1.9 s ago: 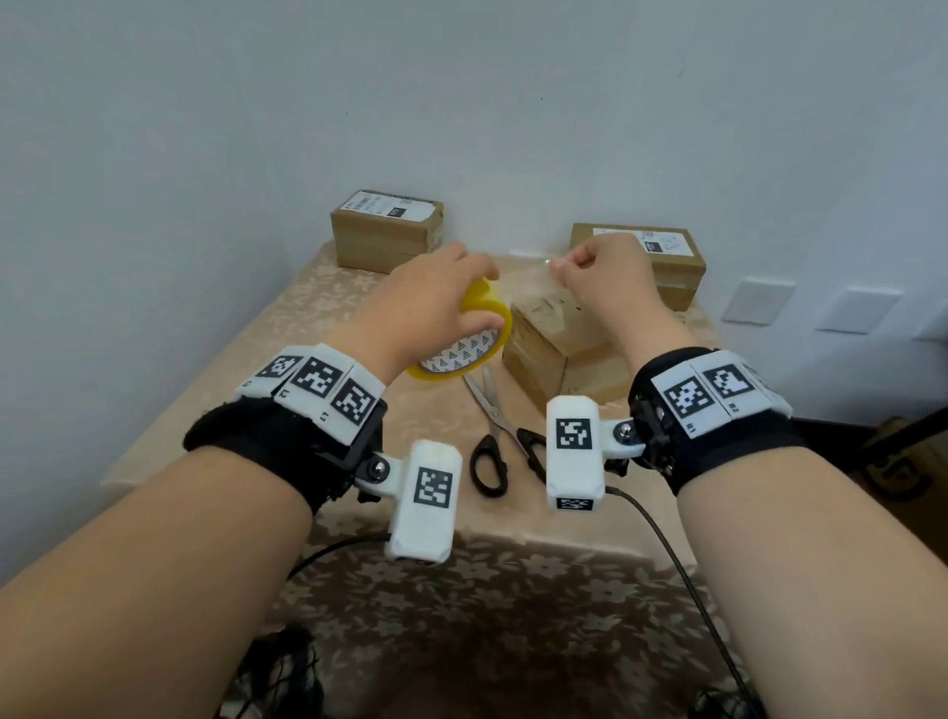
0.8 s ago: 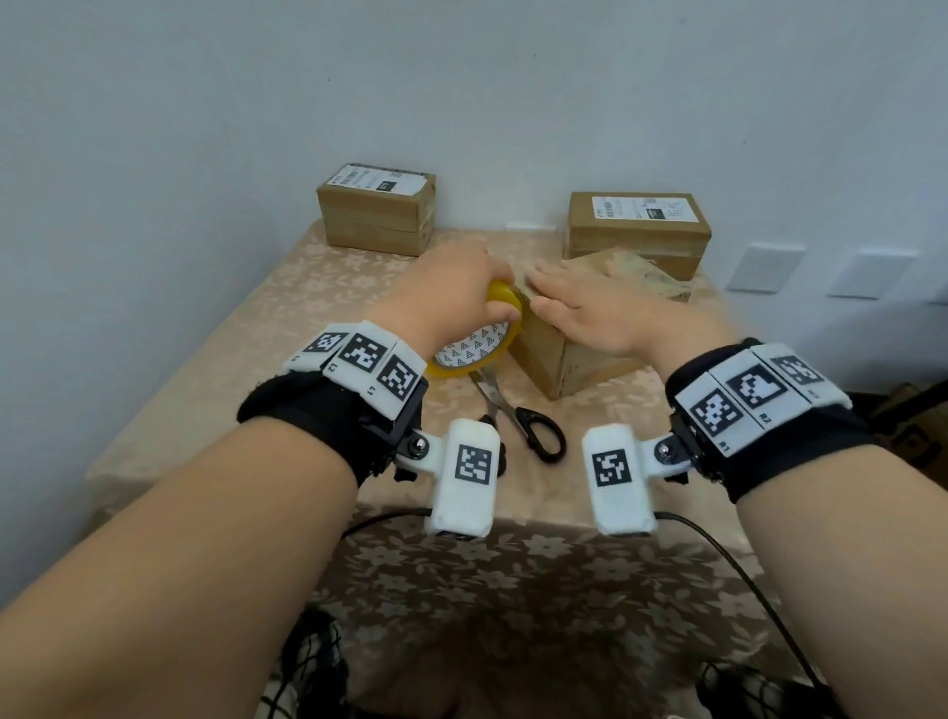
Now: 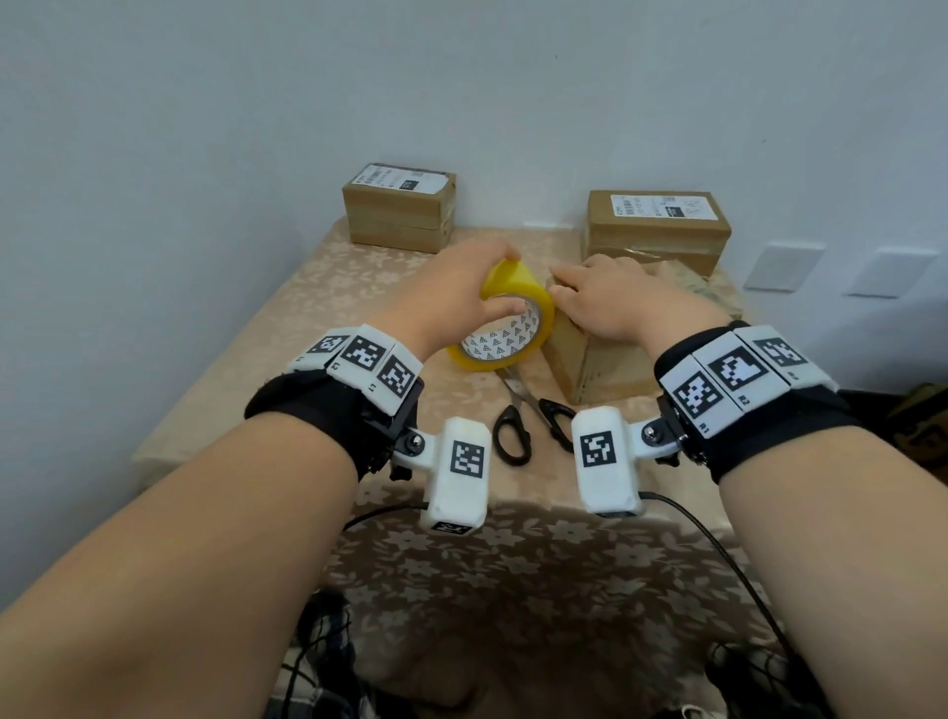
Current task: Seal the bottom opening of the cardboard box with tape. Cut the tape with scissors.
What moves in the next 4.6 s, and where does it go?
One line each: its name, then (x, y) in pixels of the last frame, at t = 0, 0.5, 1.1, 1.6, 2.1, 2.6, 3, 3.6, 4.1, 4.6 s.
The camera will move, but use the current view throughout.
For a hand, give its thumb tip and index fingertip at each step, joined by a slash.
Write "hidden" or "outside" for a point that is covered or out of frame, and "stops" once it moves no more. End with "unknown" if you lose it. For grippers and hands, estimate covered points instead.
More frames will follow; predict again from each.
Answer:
yellow tape roll: (501, 317) (470, 348) (476, 339) (497, 346) (494, 342) (495, 337) (493, 341) (499, 333) (490, 322) (469, 321)
black-handled scissors: (523, 400) (523, 400) (523, 400) (523, 400) (523, 400) (523, 400) (523, 400) (576, 390) (611, 387) (596, 375)
plain cardboard box without label: (619, 334) (646, 349) (639, 332) (646, 333) (642, 334) (660, 328) stops
left hand: (525, 304)/(516, 258) (521, 334)/(523, 296) (521, 330)/(500, 279) (540, 327)/(533, 287) (523, 318)/(524, 271) (530, 322)/(525, 270) (532, 313)/(528, 275) (541, 304)/(536, 271) (519, 291)/(511, 262) (502, 292)/(494, 264)
right hand: (555, 285)/(554, 282) (579, 291)/(580, 266) (560, 286)/(577, 286) (567, 294)/(590, 255) (567, 307)/(584, 253) (585, 286)/(574, 288) (511, 413)/(562, 405) (601, 392)/(612, 400) (589, 405)/(618, 425) (577, 352)/(590, 405)

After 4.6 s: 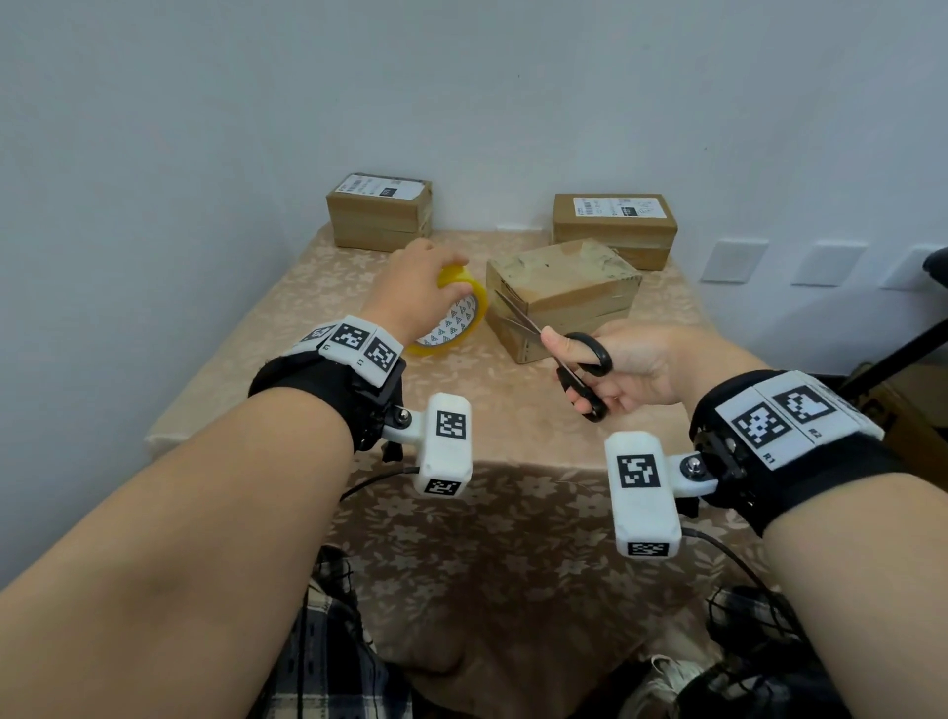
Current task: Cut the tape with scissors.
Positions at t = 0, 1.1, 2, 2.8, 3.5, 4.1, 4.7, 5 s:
yellow tape roll: (444, 311) (475, 323) (466, 325) (460, 327) (459, 326) (450, 326) (427, 345) (425, 338)
black-handled scissors: (555, 353) (567, 345) (562, 342) (553, 342) (548, 334) (537, 337) (543, 368) (518, 379)
left hand: (472, 284)/(465, 260) (508, 288)/(509, 273) (510, 292)/(489, 302) (495, 295)/(477, 294) (489, 292)/(466, 288) (481, 294)/(465, 290) (462, 281)/(456, 278) (451, 268)/(446, 264)
right hand: (534, 330)/(550, 378) (543, 325)/(563, 368) (537, 325)/(554, 373) (528, 326)/(545, 370) (513, 317)/(539, 362) (506, 318)/(527, 365) (543, 395)/(582, 392) (519, 299)/(541, 307)

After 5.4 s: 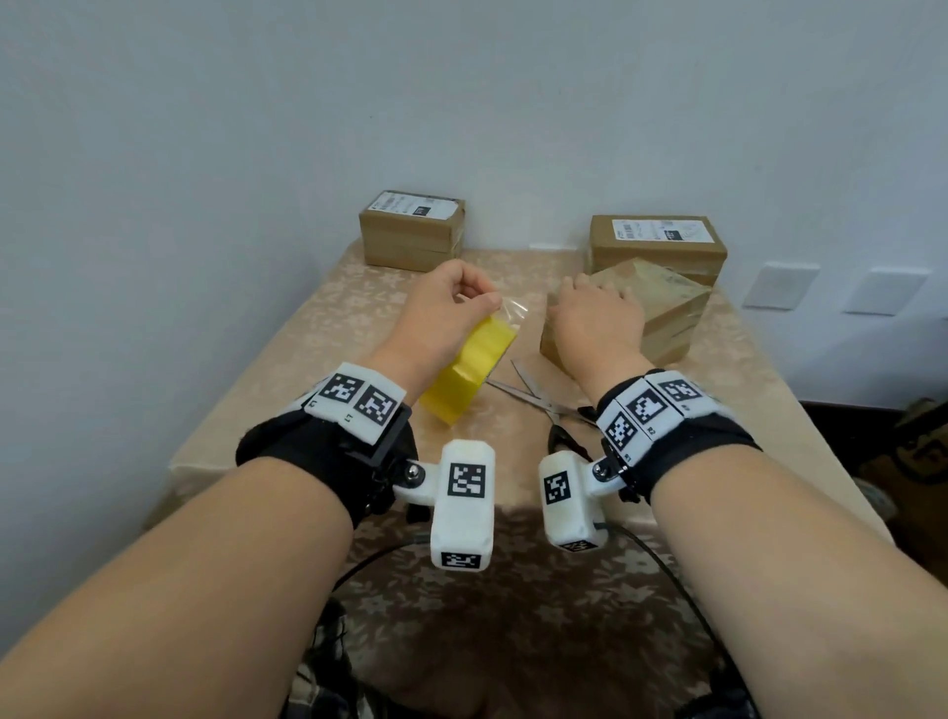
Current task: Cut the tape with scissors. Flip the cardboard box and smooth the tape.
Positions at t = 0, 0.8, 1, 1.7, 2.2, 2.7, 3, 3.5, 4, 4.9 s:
yellow tape roll: (470, 368) (492, 383) (490, 377) (500, 373) (493, 375) (500, 373) (445, 332) (418, 358) stops
plain cardboard box without label: (627, 317) (627, 327) (627, 327) (627, 327) (627, 327) (627, 327) (623, 324) (594, 324) (659, 321) (632, 297)
left hand: (500, 296)/(494, 293) (537, 315)/(520, 294) (531, 324)/(509, 288) (544, 311)/(539, 326) (533, 305)/(523, 317) (553, 330)/(515, 288) (501, 318)/(479, 286) (541, 318)/(524, 298) (613, 311)/(618, 293) (572, 262)/(546, 240)
right hand: (570, 308)/(568, 290) (530, 311)/(537, 312) (536, 307)/(543, 311) (561, 289)/(564, 303) (551, 314)/(549, 307) (553, 312)/(556, 320) (595, 290)/(605, 311) (622, 356)/(607, 307) (643, 305)/(679, 292) (679, 307)/(712, 240)

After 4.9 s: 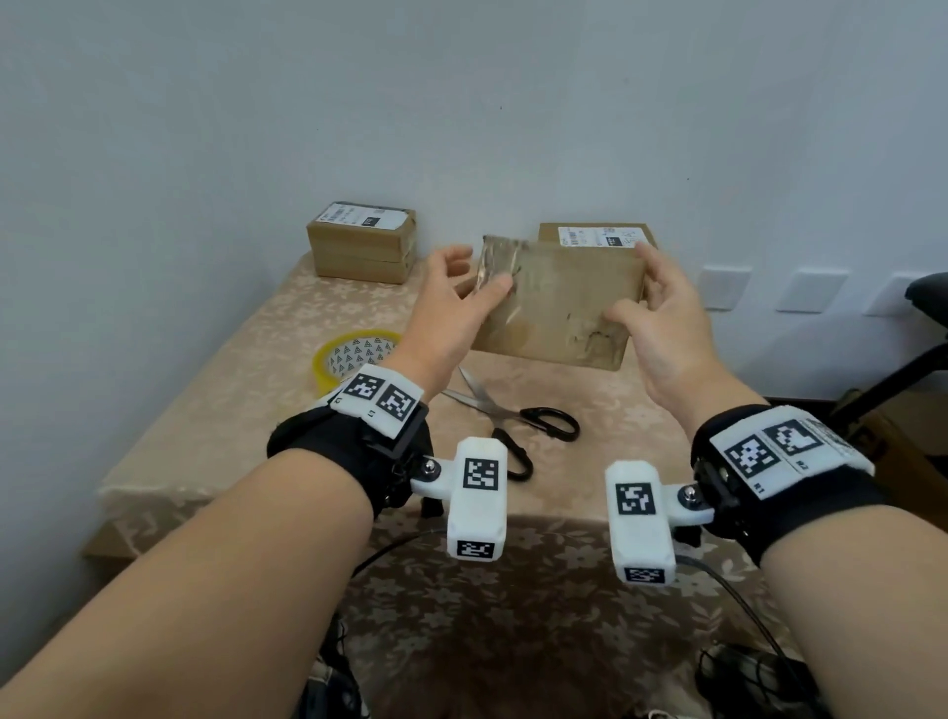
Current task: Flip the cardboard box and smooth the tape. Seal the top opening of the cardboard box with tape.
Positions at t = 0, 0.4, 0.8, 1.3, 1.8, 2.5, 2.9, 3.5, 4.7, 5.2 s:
yellow tape roll: (360, 363) (360, 363) (360, 363) (360, 363) (360, 363) (360, 363) (364, 373) (480, 211) (537, 270) (528, 267)
black-handled scissors: (504, 417) (504, 417) (504, 417) (504, 417) (530, 413) (596, 406) stops
plain cardboard box without label: (558, 302) (554, 285) (529, 308) (504, 297) (481, 301) (508, 357) (495, 357) (504, 354) stops
left hand: (503, 270)/(479, 249) (502, 272)/(505, 273) (497, 318)/(487, 278) (499, 368)/(456, 261) (469, 338)/(450, 266) (474, 319)/(478, 327) (410, 381)/(380, 376) (461, 198)/(474, 217) (396, 306)/(401, 301) (427, 333)/(435, 340)
right hand: (608, 311)/(636, 247) (593, 265)/(613, 258) (571, 284)/(588, 249) (529, 286)/(577, 240) (527, 410)/(545, 407) (556, 303)/(549, 302) (518, 303)/(519, 311) (468, 227)/(458, 211) (464, 227)/(517, 223) (483, 222)/(514, 234)

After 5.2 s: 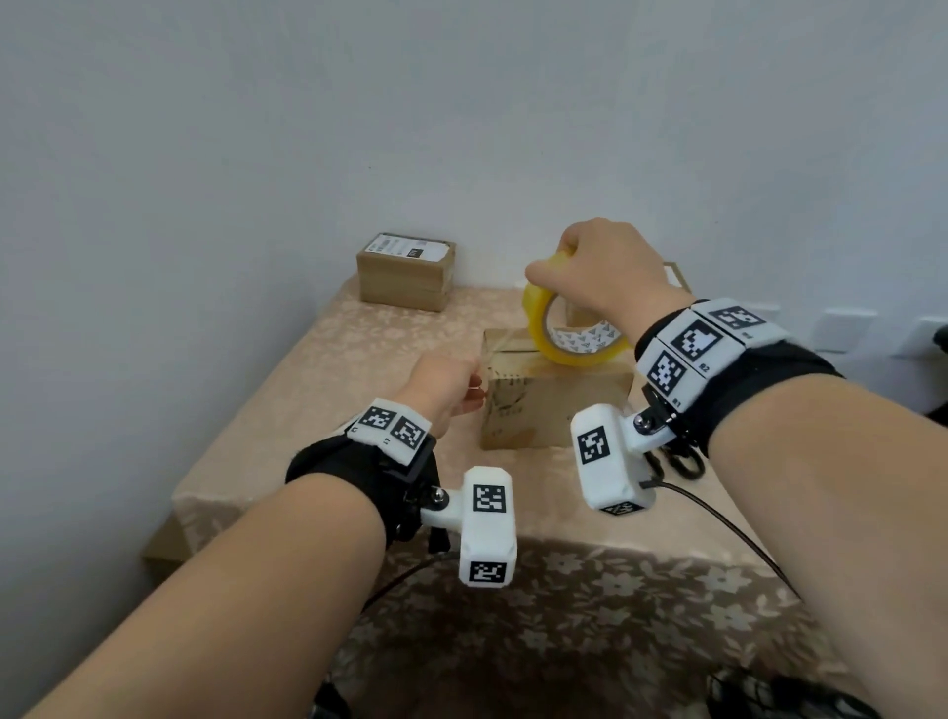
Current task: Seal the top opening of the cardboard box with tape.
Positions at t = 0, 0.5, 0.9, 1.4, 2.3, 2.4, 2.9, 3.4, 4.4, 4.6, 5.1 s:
yellow tape roll: (579, 311) (579, 316) (578, 309) (648, 308) (635, 312) (608, 307) (644, 377) (631, 393) (539, 271) (609, 273) (652, 359)
plain cardboard box without label: (554, 390) (558, 400) (557, 392) (558, 387) (526, 383) (505, 386) (503, 391) (507, 394) (526, 387) stops
left hand: (474, 363)/(483, 371) (494, 290)/(492, 330) (571, 377)/(526, 328) (550, 390)/(506, 322) (554, 391)/(521, 323) (531, 392)/(501, 323) (524, 400)/(492, 324) (583, 417)/(548, 335) (546, 361)/(547, 310) (527, 356)/(491, 304) (530, 356)/(496, 300)
right hand: (537, 268)/(563, 278) (533, 252)/(563, 258) (543, 251)/(573, 263) (576, 286)/(611, 259) (578, 262)/(630, 279) (553, 256)/(602, 269) (574, 338)/(614, 351) (573, 353)/(613, 365) (492, 204)/(528, 227) (547, 234)/(594, 238) (580, 307)/(617, 337)

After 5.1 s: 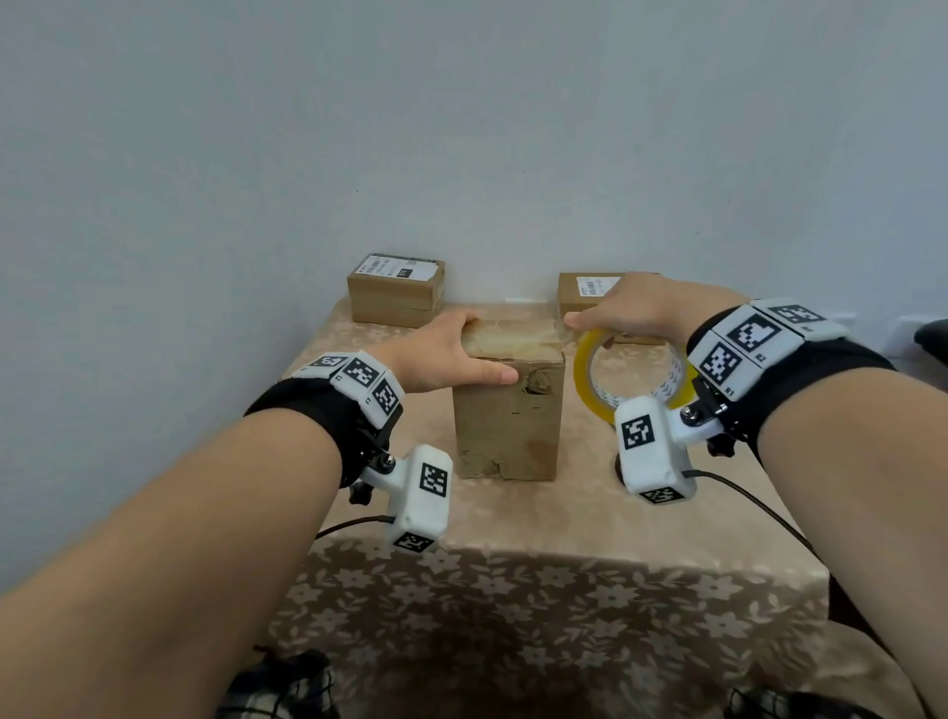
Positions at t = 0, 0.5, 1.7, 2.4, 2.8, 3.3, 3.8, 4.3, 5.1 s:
yellow tape roll: (633, 371) (636, 386) (582, 298) (574, 327) (622, 343) (661, 356) (668, 424) (668, 374) (644, 318)
plain cardboard box without label: (510, 400) (509, 400) (554, 395) (527, 413) (535, 418) (537, 417) (535, 419) (550, 395) (533, 405)
left hand: (515, 372)/(482, 318) (510, 372)/(482, 321) (542, 362)/(494, 315) (511, 414)/(479, 363) (531, 418)/(488, 338) (565, 422)/(523, 353) (566, 425)/(527, 351) (623, 403)/(581, 325) (533, 389)/(507, 327)
right hand: (563, 322)/(600, 350) (558, 335)/(606, 366) (538, 226)/(566, 248) (517, 296)/(564, 302) (558, 290)/(589, 303) (597, 322)/(634, 326) (586, 374)/(626, 380) (589, 316)/(624, 332) (573, 280)/(623, 284)

